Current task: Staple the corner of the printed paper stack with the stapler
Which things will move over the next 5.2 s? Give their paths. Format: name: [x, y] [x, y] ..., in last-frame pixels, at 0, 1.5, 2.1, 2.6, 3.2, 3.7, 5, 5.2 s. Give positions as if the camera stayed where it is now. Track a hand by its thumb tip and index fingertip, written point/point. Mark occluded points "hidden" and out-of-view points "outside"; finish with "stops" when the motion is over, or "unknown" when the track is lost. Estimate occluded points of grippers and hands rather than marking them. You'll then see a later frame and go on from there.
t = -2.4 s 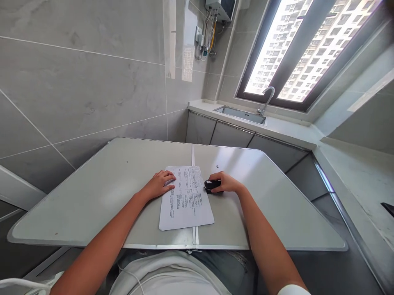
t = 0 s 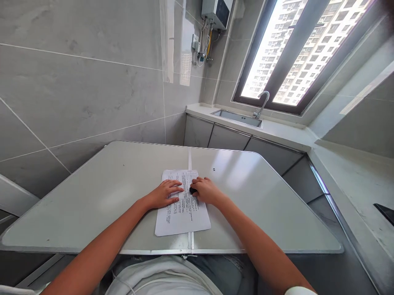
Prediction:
black stapler with orange button: [195, 191] [207, 185] [221, 187] [220, 189] [199, 192] [177, 192] stops
printed paper stack: [182, 202] [214, 207] [226, 204] [224, 205] [203, 210] [181, 212] [185, 209] [182, 208]
left hand: [179, 199]/[185, 191] [165, 174]/[165, 180] [166, 176]/[162, 183] [166, 177]/[164, 183] [167, 177]/[164, 183] [160, 174]/[161, 177] [166, 180]/[170, 180] [165, 178]/[168, 181]
right hand: [195, 194]/[194, 193] [209, 190]/[209, 187] [241, 173]/[243, 177] [215, 177]/[212, 172] [194, 179]/[193, 171] [167, 176]/[168, 168] [198, 182]/[199, 180] [195, 182]/[195, 179]

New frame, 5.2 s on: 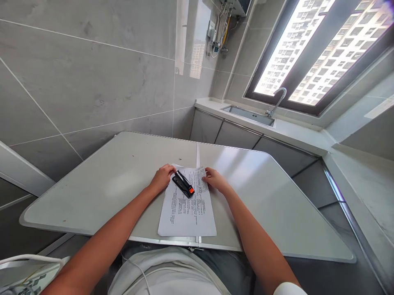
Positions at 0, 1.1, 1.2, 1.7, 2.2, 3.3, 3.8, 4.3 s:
black stapler with orange button: [183, 184] [169, 180] [169, 180] [170, 181] [168, 181] [187, 180] [193, 181] [192, 180]
printed paper stack: [188, 202] [170, 202] [171, 201] [172, 200] [172, 197] [190, 198] [199, 197] [197, 199]
left hand: [173, 171]/[176, 174] [161, 169]/[168, 167] [161, 168]/[167, 166] [159, 172]/[166, 168] [161, 167]/[162, 166] [178, 179]/[181, 176] [181, 185]/[184, 177] [183, 183]/[185, 175]
right hand: [203, 178]/[202, 175] [169, 189]/[170, 179] [169, 189]/[170, 180] [189, 173]/[190, 174] [192, 179]/[192, 174] [210, 181]/[204, 181] [215, 182]/[210, 181] [194, 186]/[193, 179]

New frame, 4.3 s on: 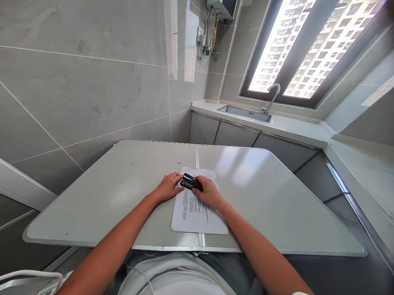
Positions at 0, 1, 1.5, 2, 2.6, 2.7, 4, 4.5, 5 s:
black stapler with orange button: [192, 183] [197, 178] [197, 178] [189, 182] [200, 179] [200, 180] [199, 182] [204, 182] [204, 182]
left hand: [184, 187]/[186, 179] [184, 184]/[186, 181] [185, 182]/[184, 172] [178, 172]/[187, 175] [183, 206]/[186, 201] [184, 205]/[186, 202] [179, 178]/[184, 183] [180, 174]/[183, 184] [178, 166]/[182, 161]
right hand: [195, 189]/[194, 182] [211, 174]/[215, 184] [199, 180]/[197, 176] [197, 186]/[187, 186] [202, 184]/[202, 178] [202, 184]/[202, 178] [208, 178]/[203, 176] [225, 164]/[224, 167] [232, 164]/[232, 167]

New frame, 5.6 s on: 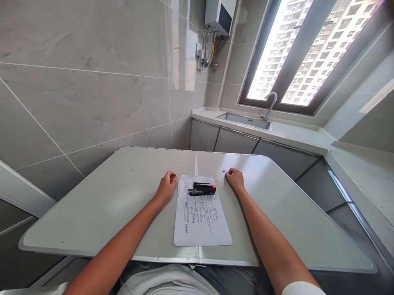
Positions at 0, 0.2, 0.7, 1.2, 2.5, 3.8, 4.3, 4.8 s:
black stapler with orange button: [203, 189] [203, 189] [203, 189] [201, 188] [200, 189] [196, 192] [229, 179] [222, 193]
left hand: [176, 177]/[177, 176] [179, 177]/[183, 178] [189, 190]/[193, 186] [191, 191]/[193, 189] [191, 193]/[190, 189] [188, 192]/[188, 194] [194, 203]/[197, 191] [193, 200]/[197, 191]
right hand: [228, 172]/[228, 175] [226, 174]/[225, 175] [218, 178]/[218, 182] [202, 183]/[202, 183] [199, 191]/[201, 188] [194, 195]/[194, 189] [227, 182]/[228, 177] [219, 200]/[217, 194]

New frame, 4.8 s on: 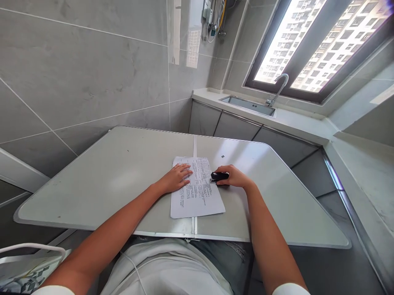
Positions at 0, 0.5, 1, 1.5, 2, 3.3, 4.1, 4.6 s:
black stapler with orange button: [220, 177] [215, 177] [213, 178] [213, 178] [211, 179] [196, 172] [223, 179] [222, 178]
printed paper stack: [196, 188] [196, 189] [195, 189] [195, 189] [195, 189] [199, 191] [227, 196] [225, 195]
left hand: [190, 183]/[194, 175] [196, 197]/[206, 187] [196, 197]/[206, 187] [196, 198]/[206, 187] [196, 198]/[206, 187] [176, 162]/[176, 168] [179, 166]/[177, 173] [179, 167]/[178, 173]
right hand: [216, 184]/[214, 178] [211, 180]/[205, 175] [208, 181]/[203, 175] [208, 182]/[203, 176] [208, 182]/[203, 179] [198, 176]/[202, 176] [251, 163]/[250, 170] [224, 184]/[220, 174]

